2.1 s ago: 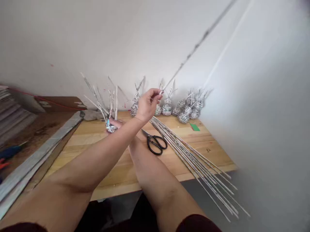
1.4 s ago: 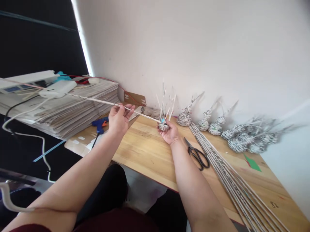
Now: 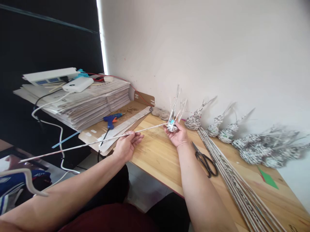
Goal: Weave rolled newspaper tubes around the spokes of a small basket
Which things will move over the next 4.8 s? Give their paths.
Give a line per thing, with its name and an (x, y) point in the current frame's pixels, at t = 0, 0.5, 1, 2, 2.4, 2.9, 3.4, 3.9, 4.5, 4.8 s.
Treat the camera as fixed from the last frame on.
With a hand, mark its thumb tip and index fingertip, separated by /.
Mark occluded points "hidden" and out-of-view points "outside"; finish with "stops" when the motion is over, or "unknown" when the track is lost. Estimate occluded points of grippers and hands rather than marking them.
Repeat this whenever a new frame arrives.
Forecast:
small woven newspaper basket with spokes: (172, 126) (172, 125) (171, 125) (167, 127) (166, 127) (165, 128) (164, 128) (161, 128) (166, 125) (167, 126)
long rolled newspaper tube: (102, 141) (110, 140) (104, 153) (72, 172) (95, 157) (94, 156) (136, 125) (106, 119) (106, 117) (93, 147)
left hand: (135, 133)/(135, 133) (140, 137)/(140, 137) (151, 139)/(152, 142) (154, 135)/(157, 132) (148, 132)/(149, 129) (149, 130)/(149, 129) (134, 127)/(135, 127) (114, 126)/(108, 126) (115, 124)/(111, 126) (116, 117)/(113, 122)
right hand: (175, 121)/(172, 120) (175, 119)/(172, 120) (173, 120)/(171, 120) (168, 121)/(165, 121) (168, 121)/(164, 122) (167, 122)/(164, 122) (165, 123)/(163, 123) (162, 125)/(162, 124) (160, 126)/(165, 123) (161, 127)/(166, 123)

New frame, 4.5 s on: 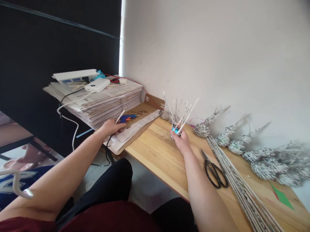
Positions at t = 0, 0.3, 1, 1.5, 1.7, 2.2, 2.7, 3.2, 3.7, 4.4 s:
long rolled newspaper tube: (119, 117) (106, 146) (124, 148) (154, 134) (156, 130) (157, 131) (141, 122) (143, 121) stops
blue hot glue gun: (125, 119) (127, 119) (139, 119) (157, 124) (159, 123) (171, 125) (170, 124) (166, 127) (162, 130) (163, 131)
left hand: (127, 125)/(123, 127) (128, 118)/(125, 123) (141, 129)/(140, 130) (160, 139)/(159, 129) (160, 140)/(157, 126) (155, 133)/(159, 135) (145, 124)/(146, 120) (145, 124)/(146, 121) stops
right hand: (170, 130)/(174, 128) (171, 132)/(176, 128) (178, 127)/(185, 123) (156, 135)/(155, 136) (157, 133)/(157, 136) (164, 132)/(163, 132) (162, 129)/(165, 135) (159, 132)/(157, 134) (156, 135)/(156, 138) (156, 136)/(157, 139)

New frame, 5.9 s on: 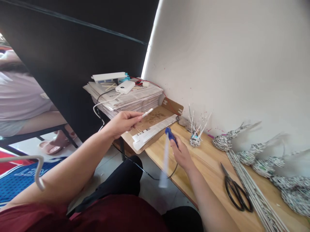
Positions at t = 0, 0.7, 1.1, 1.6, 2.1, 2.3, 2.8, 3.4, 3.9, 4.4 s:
small woven newspaper basket with spokes: (195, 140) (195, 140) (198, 136) (196, 139) (198, 138) (194, 138) (186, 141) (182, 142) (183, 145) (184, 146)
long rolled newspaper tube: (144, 114) (138, 114) (155, 124) (180, 132) (182, 133) (182, 135) (181, 135) (179, 136) (181, 137) (182, 138)
blue hot glue gun: (170, 135) (147, 121) stops
left hand: (145, 119)/(146, 116) (135, 119)/(135, 115) (154, 128)/(154, 125) (180, 135)/(179, 134) (182, 137)/(182, 135) (183, 138)/(183, 136) (183, 138)/(181, 137) (180, 138)/(180, 138) (181, 140)/(181, 139) (183, 141)/(182, 140)
right hand: (171, 140)/(169, 134) (145, 125)/(149, 121) (188, 133)/(193, 135) (190, 140)/(196, 136) (196, 141)/(193, 137) (192, 143)/(190, 138) (183, 145)/(183, 140) (180, 144)/(185, 142) (183, 144)/(185, 143) (183, 146)/(184, 144)

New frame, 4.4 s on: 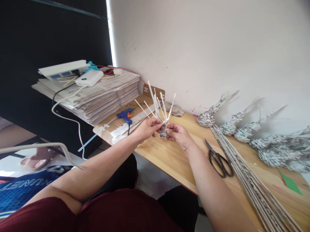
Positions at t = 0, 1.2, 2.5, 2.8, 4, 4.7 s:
long rolled newspaper tube: (163, 123) (158, 127) hidden hidden (96, 148) (97, 148)
left hand: (163, 126)/(163, 125) (160, 128)/(161, 127) (158, 130)/(158, 129) (158, 131)/(158, 130) (156, 133)/(159, 133) (158, 134)/(159, 132)

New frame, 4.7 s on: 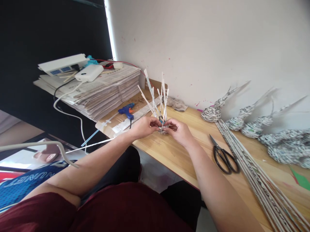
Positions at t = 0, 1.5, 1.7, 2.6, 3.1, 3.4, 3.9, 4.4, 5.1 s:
small woven newspaper basket with spokes: (162, 126) (162, 126) (162, 126) (162, 126) (163, 127) (162, 127) (165, 124) (170, 120) (168, 121)
long rolled newspaper tube: (99, 143) (98, 141) (98, 142) hidden hidden hidden (136, 138) hidden hidden
left hand: (160, 129)/(161, 127) (163, 122)/(157, 128) (162, 119)/(159, 127) (165, 131)/(165, 122) (166, 132)/(165, 127) (166, 130)/(164, 126) (166, 127)/(167, 119) (163, 117)/(159, 112) (165, 122)/(165, 119)
right hand: (163, 129)/(164, 127) (164, 130)/(166, 130) (164, 129)/(166, 129) (164, 130)/(166, 130) (163, 129)/(169, 122) (162, 129)/(166, 122) (166, 128)/(165, 120) (170, 122)/(170, 117) (168, 123)/(168, 116)

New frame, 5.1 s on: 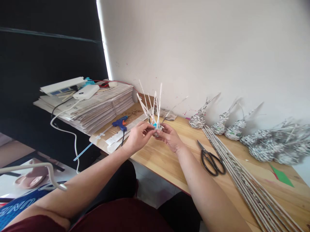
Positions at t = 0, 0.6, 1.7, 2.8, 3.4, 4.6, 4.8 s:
small woven newspaper basket with spokes: (157, 130) (152, 130) (153, 129) (155, 133) (151, 129) (149, 135) (153, 142)
long rolled newspaper tube: hidden hidden (120, 152) hidden hidden hidden (101, 163)
left hand: (154, 131)/(155, 128) (152, 126)/(148, 127) (156, 129)/(148, 129) (157, 134)/(154, 131) (149, 127)/(146, 127) (150, 130)/(148, 132) (155, 139)/(152, 139)
right hand: (156, 131)/(157, 126) (156, 129)/(155, 126) (157, 128)/(155, 128) (156, 129)/(157, 132) (156, 128)/(159, 126) (151, 136)/(153, 135) (154, 143)/(157, 143)

